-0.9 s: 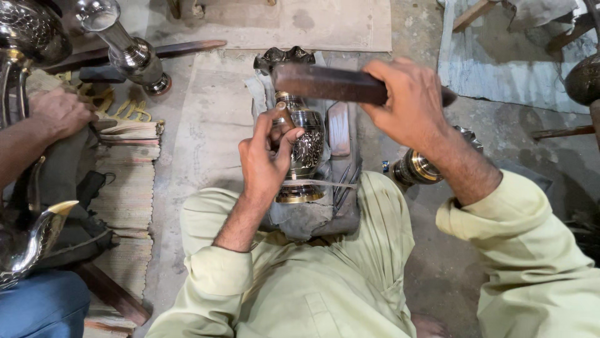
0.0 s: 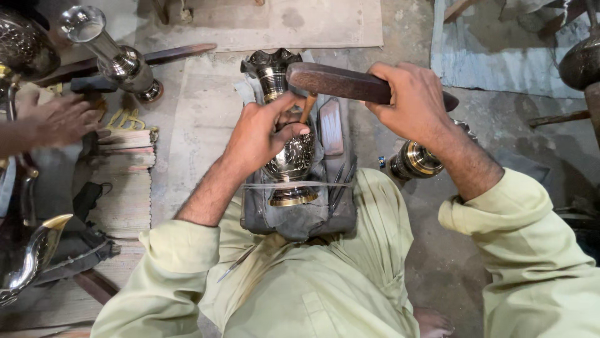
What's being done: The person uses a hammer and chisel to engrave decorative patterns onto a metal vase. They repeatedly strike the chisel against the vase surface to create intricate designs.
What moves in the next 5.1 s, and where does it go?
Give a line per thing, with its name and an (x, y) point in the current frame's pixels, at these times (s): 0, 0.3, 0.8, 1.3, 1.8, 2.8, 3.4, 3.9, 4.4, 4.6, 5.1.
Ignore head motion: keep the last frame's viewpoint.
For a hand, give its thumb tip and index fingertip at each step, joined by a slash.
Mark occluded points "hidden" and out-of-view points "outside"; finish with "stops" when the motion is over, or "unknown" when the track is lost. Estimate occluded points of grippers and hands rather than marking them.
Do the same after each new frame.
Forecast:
dark wooden mallet stick: (369, 88) (371, 87) (357, 61) (363, 50) (376, 45) (362, 43) (383, 60) (380, 58) (385, 64) (388, 56) (376, 50)
small brown-handled chisel: (305, 113) (286, 114) (275, 120) (276, 121) (282, 116) (284, 119) (290, 117) stops
left hand: (309, 128)/(304, 100) (294, 130)/(283, 106) (289, 129)/(269, 115) (289, 129)/(271, 116) (293, 127)/(275, 111) (294, 129)/(278, 111) (296, 130)/(282, 110) (299, 131)/(284, 108) stops
right hand: (365, 101)/(376, 85) (366, 103)/(378, 90) (352, 68)/(347, 53) (361, 65)/(350, 48) (366, 61)/(355, 41) (369, 69)/(368, 45) (374, 68)/(366, 48) (374, 69)/(367, 50) (381, 72)/(374, 55) (383, 69)/(378, 53) (384, 73)/(382, 51)

